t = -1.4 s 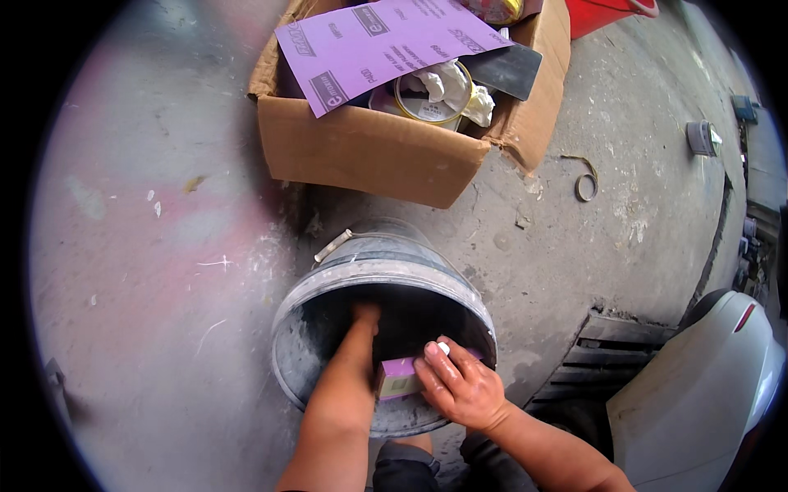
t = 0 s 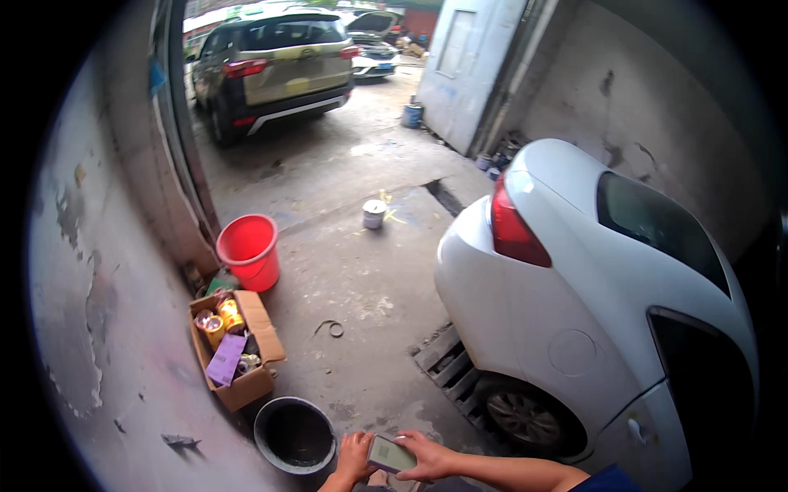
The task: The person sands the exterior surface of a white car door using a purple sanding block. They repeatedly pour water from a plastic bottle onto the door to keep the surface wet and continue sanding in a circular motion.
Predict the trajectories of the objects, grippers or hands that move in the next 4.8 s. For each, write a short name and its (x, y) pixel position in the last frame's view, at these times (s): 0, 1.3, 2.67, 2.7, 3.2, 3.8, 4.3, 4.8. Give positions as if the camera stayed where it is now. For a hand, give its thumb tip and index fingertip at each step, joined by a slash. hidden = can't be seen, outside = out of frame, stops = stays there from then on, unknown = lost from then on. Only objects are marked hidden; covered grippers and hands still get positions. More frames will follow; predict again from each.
purple and grey sanding block: (390, 455) outside hidden hidden hidden hidden hidden hidden
left hand: (379, 461)/(371, 435) outside unknown
right hand: (399, 475)/(394, 441) outside unknown

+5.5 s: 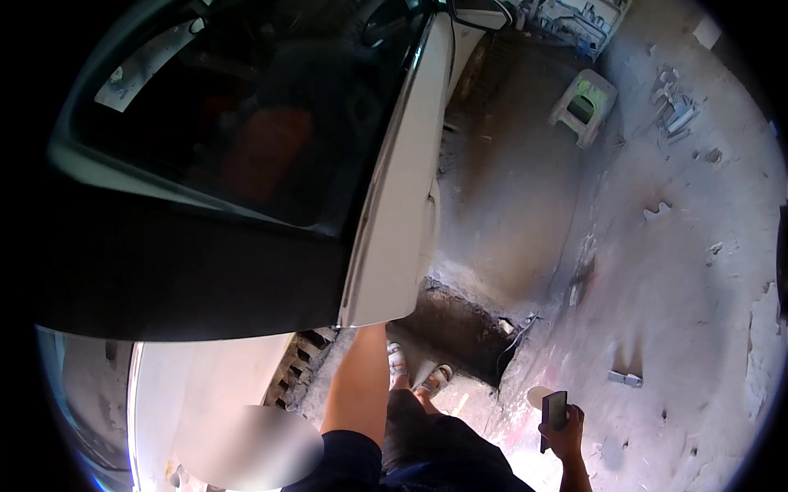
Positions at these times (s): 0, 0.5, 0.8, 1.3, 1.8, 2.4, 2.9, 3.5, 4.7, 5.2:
purple and grey sanding block: (554, 413) (534, 416) (529, 412) (529, 412) (530, 416) (527, 416) (523, 420) (463, 395) (296, 304) (273, 274)
clear plastic water bottle: (538, 397) (520, 394) (517, 390) (516, 389) (517, 392) (515, 393) (514, 396) (475, 377) (206, 226) (253, 183)
white car front door: (382, 178) (369, 175) (371, 175) (374, 183) (373, 180) (374, 180) (336, 152) (326, 153) stops
left hand: (375, 283)/(381, 280) (377, 288)/(387, 286) (378, 289)/(388, 288) (378, 289)/(389, 289) (374, 289)/(387, 290) (369, 285)/(382, 287) (317, 287)/(334, 291) (314, 339)/(319, 341) (238, 265)/(237, 206) (251, 241)/(268, 195)
right hand: (541, 429)/(566, 407) (521, 432)/(547, 411) (517, 429)/(544, 407) (516, 429)/(542, 406) (517, 433)/(543, 409) (514, 433)/(540, 409) (511, 435)/(538, 411) (465, 416)/(491, 388) (286, 320)/(307, 297) (258, 287)/(279, 264)

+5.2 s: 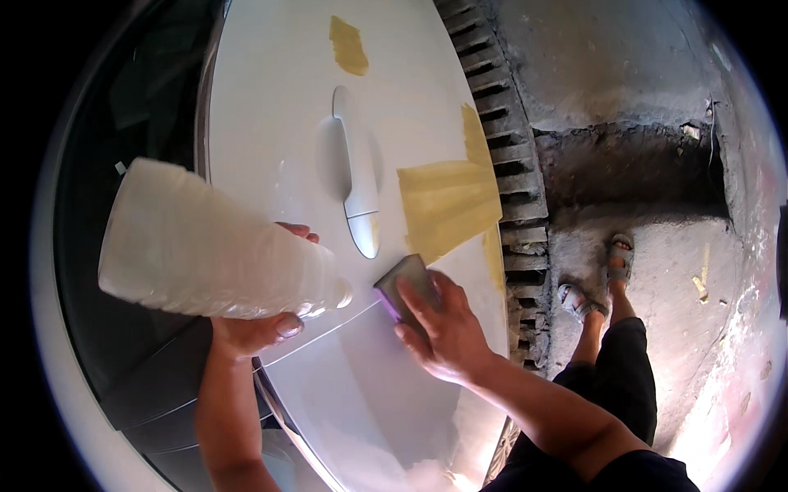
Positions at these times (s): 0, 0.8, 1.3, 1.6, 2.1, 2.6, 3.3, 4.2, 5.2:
purple and grey sanding block: (409, 293) (416, 269) (411, 276) (414, 266) (392, 305) (435, 276) (387, 305) (358, 348) (359, 308)
clear plastic water bottle: (215, 250) (224, 195) (227, 191) (224, 187) (224, 193) (221, 189) (217, 188) (211, 182) (208, 192)
left hand: (293, 327)/(273, 226) (280, 282)/(253, 202) (283, 278)/(259, 202) (275, 277)/(245, 204) (277, 280)/(248, 200) (268, 276)/(240, 199) (268, 271)/(237, 197) (272, 249)/(243, 171) (277, 249)/(255, 187)
right hand: (404, 325)/(404, 277) (402, 299)/(411, 252) (397, 312)/(401, 266) (400, 305)/(403, 260) (388, 332)/(392, 284) (422, 295)/(437, 252) (388, 326)/(393, 278) (386, 377)/(360, 314) (360, 349)/(342, 295)

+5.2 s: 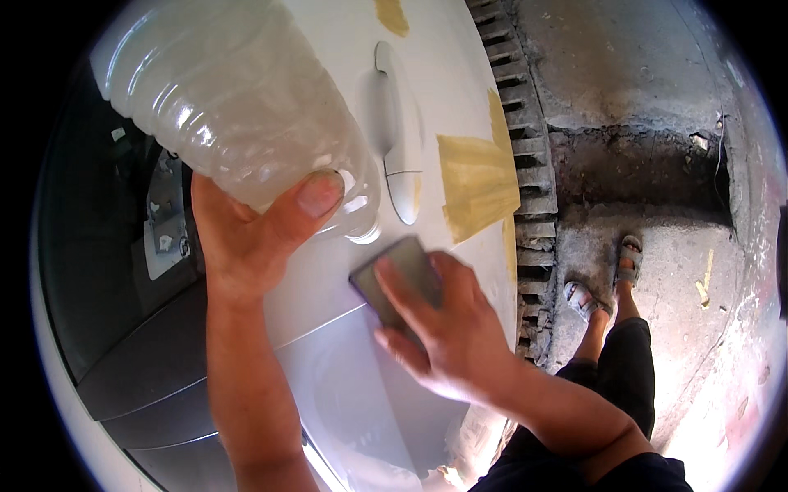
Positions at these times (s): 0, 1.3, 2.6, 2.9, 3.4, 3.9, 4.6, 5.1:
purple and grey sanding block: (398, 284) (393, 299) (447, 204) (440, 216) (430, 214) (431, 230) (430, 206) (426, 237)
clear plastic water bottle: (240, 105) (259, 95) (243, 136) (238, 144) (236, 161) (240, 155) (254, 145) (254, 144)
left hand: (330, 186)/(298, 115) (337, 189)/(293, 106) (298, 261)/(250, 83) (277, 233)/(245, 82) (290, 198)/(242, 91) (277, 203)/(252, 95) (308, 203)/(252, 86) (307, 204)/(254, 88)
right hand: (391, 335)/(383, 266) (388, 337)/(389, 277) (420, 237)/(442, 179) (432, 230)/(452, 187) (429, 230)/(447, 181) (419, 272)/(429, 212) (418, 262)/(425, 200) (415, 284)/(425, 225)

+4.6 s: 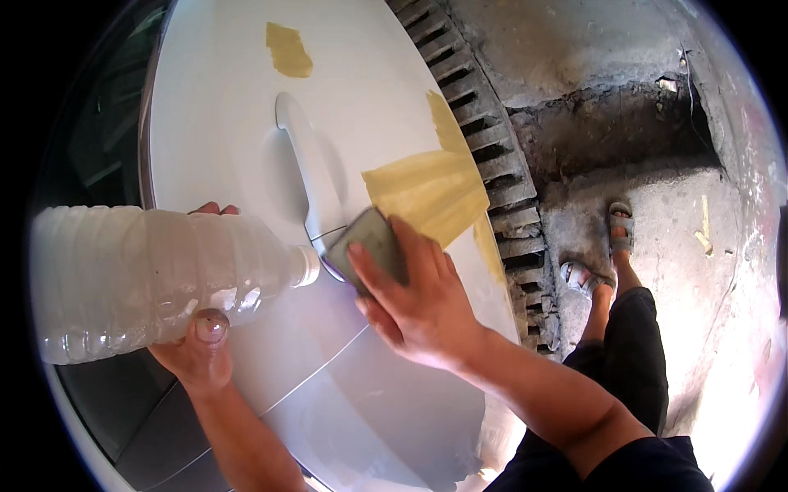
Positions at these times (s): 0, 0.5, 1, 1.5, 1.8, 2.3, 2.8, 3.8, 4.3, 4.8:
purple and grey sanding block: (367, 252) (369, 286) (371, 285) (390, 225) (401, 268) (381, 204) (380, 154) (380, 201) (383, 249) (393, 279)
clear plastic water bottle: (166, 278) (166, 276) (166, 278) (166, 279) (171, 283) (202, 225) (308, 53) (303, 57) stops
left hand: (209, 332)/(158, 206) (211, 330)/(160, 207) (205, 340)/(158, 207) (209, 349)/(170, 213) (221, 370)/(184, 207) (285, 276)/(245, 180) (351, 103)/(311, 71) (336, 88)/(299, 67) (328, 82)/(295, 65) (334, 79)/(299, 65)
right hand: (372, 307)/(355, 253) (373, 332)/(361, 277) (376, 312)/(364, 259) (391, 278)/(388, 224) (397, 298)/(392, 252) (384, 241)/(384, 199) (376, 193)/(379, 154) (377, 239)/(375, 198) (383, 288)/(378, 242) (390, 301)/(390, 255)

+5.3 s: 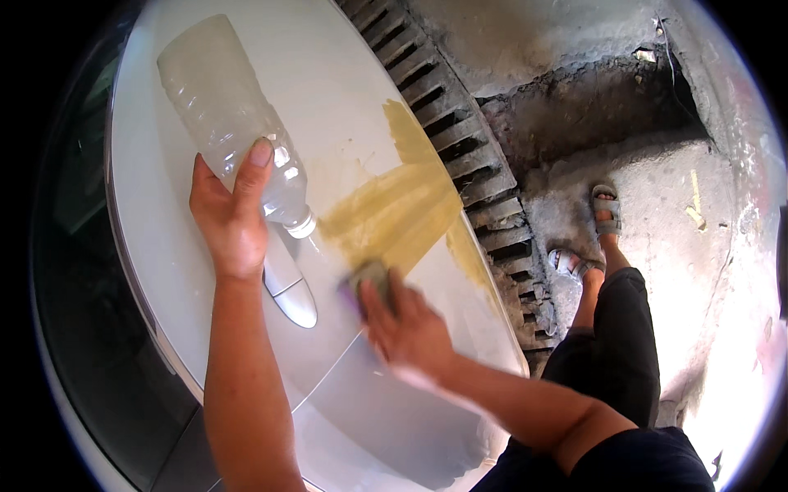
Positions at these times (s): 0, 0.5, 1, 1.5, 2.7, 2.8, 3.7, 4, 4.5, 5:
purple and grey sanding block: (368, 290) (373, 288) (388, 274) (396, 270) (351, 286) (342, 265) (340, 283) (333, 241) (359, 294) (359, 211)
clear plastic water bottle: (232, 121) (233, 121) (240, 122) (235, 123) (207, 133) (205, 130) (197, 136) (210, 130) stops
left hand: (261, 145)/(244, 130) (259, 139)/(242, 120) (262, 139)/(243, 123) (253, 143)/(239, 124) (234, 150)/(214, 133) (235, 151)/(216, 136) (220, 154)/(206, 135) (234, 150)/(219, 130) (234, 148)/(217, 129) (242, 156)/(218, 138)
right hand: (367, 325)/(367, 283) (369, 326)/(370, 281) (386, 304)/(393, 262) (391, 295)/(401, 255) (357, 321)/(342, 288) (350, 298)/(333, 261) (345, 324)/(325, 283) (353, 276)/(315, 251) (371, 318)/(332, 305) (364, 236)/(363, 193)

